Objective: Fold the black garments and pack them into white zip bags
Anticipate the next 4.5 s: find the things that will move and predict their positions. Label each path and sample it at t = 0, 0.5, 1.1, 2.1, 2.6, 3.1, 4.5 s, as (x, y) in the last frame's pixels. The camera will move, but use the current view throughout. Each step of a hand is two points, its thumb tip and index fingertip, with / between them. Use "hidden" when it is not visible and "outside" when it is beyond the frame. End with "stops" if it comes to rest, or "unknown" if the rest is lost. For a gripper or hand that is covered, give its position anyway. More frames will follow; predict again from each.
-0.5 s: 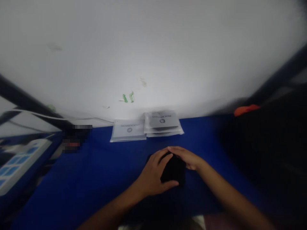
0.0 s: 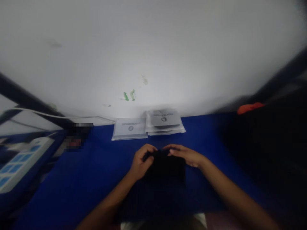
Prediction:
black garment: (165, 166) (156, 164) (158, 161) (161, 155) (161, 156) (160, 179) (160, 179)
white zip bag: (164, 119) (164, 119) (164, 119) (164, 119) (164, 119) (164, 119) (192, 155)
left hand: (153, 156)/(154, 154) (127, 143)/(131, 149) (145, 166)/(151, 153) (147, 150)/(144, 152) (146, 159)/(144, 158) (146, 195)/(145, 184) (145, 156)/(150, 150)
right hand: (170, 154)/(164, 149) (181, 163)/(173, 152) (186, 167)/(174, 147) (183, 141)/(184, 138) (182, 150)/(182, 146) (193, 172)/(189, 168) (191, 127)/(187, 129)

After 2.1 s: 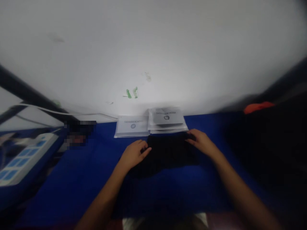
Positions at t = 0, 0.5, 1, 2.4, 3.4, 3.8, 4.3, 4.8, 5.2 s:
black garment: (163, 153) (163, 154) (163, 177) stops
white zip bag: (166, 118) (166, 118) (166, 118) (195, 154) (164, 182) (152, 168) (165, 178) (171, 141) (164, 132)
left hand: (149, 148)/(146, 150) (148, 157)/(146, 156) (148, 192)/(147, 182) (148, 154)/(152, 148) (151, 145)/(148, 152) (140, 139)/(138, 145) (155, 149)/(152, 158) (159, 159)/(161, 159) (145, 142)/(144, 144)
right hand: (186, 140)/(187, 137) (184, 148)/(184, 145) (196, 172)/(192, 168) (194, 127)/(190, 128) (169, 155)/(174, 162) (176, 149)/(173, 150) (172, 178)/(170, 176) (177, 146)/(175, 143) (179, 142)/(179, 137)

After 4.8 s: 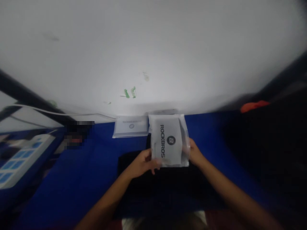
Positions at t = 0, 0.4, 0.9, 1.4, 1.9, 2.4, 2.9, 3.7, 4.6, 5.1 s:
black garment: (162, 177) (162, 177) (162, 177) (162, 177) (162, 177) (149, 168) (145, 168) (147, 169) (140, 163) (140, 163)
white zip bag: (169, 141) (162, 131) (158, 127) (127, 120) (132, 124) (132, 128) stops
black garment: hidden (180, 142) (170, 148) (165, 168) (165, 169) (170, 165) (170, 165) (171, 166) (180, 165) (179, 164)
left hand: (158, 159)/(160, 158) (144, 142)/(143, 144) (150, 147)/(151, 152) (112, 129)/(112, 138) (120, 131)/(110, 130) (136, 163)/(135, 153) (132, 145)/(130, 144) (141, 143)/(136, 142) (186, 157)/(178, 153) (176, 154)/(172, 158)
right hand: (176, 145)/(173, 143) (178, 141)/(177, 136) (175, 146)/(173, 142) (176, 173)/(174, 168) (177, 174)/(173, 169) (180, 168)/(174, 163) (180, 165)/(173, 160) (182, 168)/(174, 162) (179, 139)/(177, 144) (180, 143)/(176, 145)

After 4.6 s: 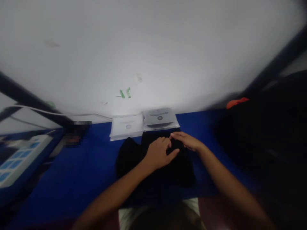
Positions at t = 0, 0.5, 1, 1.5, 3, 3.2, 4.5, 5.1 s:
black garment: (172, 158) (171, 157) (151, 158) (154, 157) (170, 170) stops
white zip bag: (160, 118) (160, 118) (160, 118) (160, 118) (160, 118) (160, 118) (173, 136) (165, 170)
left hand: (177, 150)/(170, 148) (168, 147)/(165, 151) (119, 153)/(123, 152) (142, 162)/(145, 152) (147, 183)/(147, 176) (153, 177)/(152, 171) (146, 142)/(146, 134) (160, 142)/(160, 145)
right hand: (171, 134)/(170, 140) (172, 138)/(169, 140) (178, 151)/(173, 143) (175, 148)/(174, 139) (179, 165)/(176, 162) (170, 169)/(176, 168) (186, 120)/(185, 122) (162, 140)/(163, 146)

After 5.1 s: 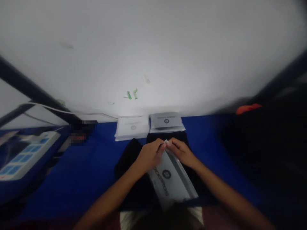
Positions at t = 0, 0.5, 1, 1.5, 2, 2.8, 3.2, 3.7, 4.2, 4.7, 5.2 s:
white zip bag: (170, 176) (153, 158) (149, 159) (163, 158) (172, 135) (154, 128) (133, 124) (134, 125) stops
black garment: hidden hidden hidden hidden hidden (167, 147) (166, 160) (167, 161) (163, 158) (169, 156) (174, 160)
left hand: (165, 145)/(165, 149) (144, 129)/(144, 135) (139, 130)/(138, 135) (159, 131)/(159, 134) (161, 153)/(158, 155) (144, 139)/(144, 143) (120, 127)/(115, 125) (140, 132)/(141, 125) (153, 142)/(156, 135) (164, 151)/(162, 145) (195, 163)/(183, 153)
right hand: (168, 144)/(168, 150) (167, 152)/(172, 159) (169, 152)/(164, 152) (168, 165)/(164, 161) (175, 144)/(173, 138) (172, 148)/(170, 142) (174, 165)/(172, 160) (174, 166)/(170, 159) (178, 171)/(172, 164) (178, 148)/(177, 143) (178, 139)/(174, 143)

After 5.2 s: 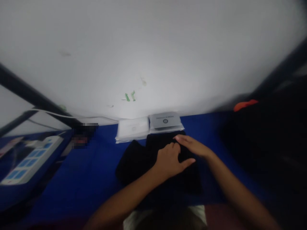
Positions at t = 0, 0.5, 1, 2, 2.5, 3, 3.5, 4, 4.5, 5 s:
black garment: (173, 160) (173, 160) (156, 162) (160, 159) (161, 160) (160, 162) (160, 165) stops
white zip bag: (166, 121) (166, 121) (166, 121) (166, 121) (166, 121) (166, 121) (166, 121) (166, 121) (163, 121) (172, 125)
left hand: (194, 161)/(182, 152) (177, 152)/(177, 155) (124, 158)/(127, 158) (148, 141)/(145, 144) (149, 154)/(145, 151) (144, 158)/(143, 154) (141, 185)/(139, 184) (141, 171)/(136, 171) (156, 151)/(155, 151) (150, 143)/(151, 141)
right hand: (176, 138)/(173, 142) (176, 137)/(172, 143) (181, 153)/(176, 146) (180, 149)/(173, 141) (176, 143)/(177, 138) (185, 177)/(172, 144) (185, 166)/(181, 156) (188, 184)/(186, 176) (178, 126)/(184, 129) (190, 116)/(192, 119)

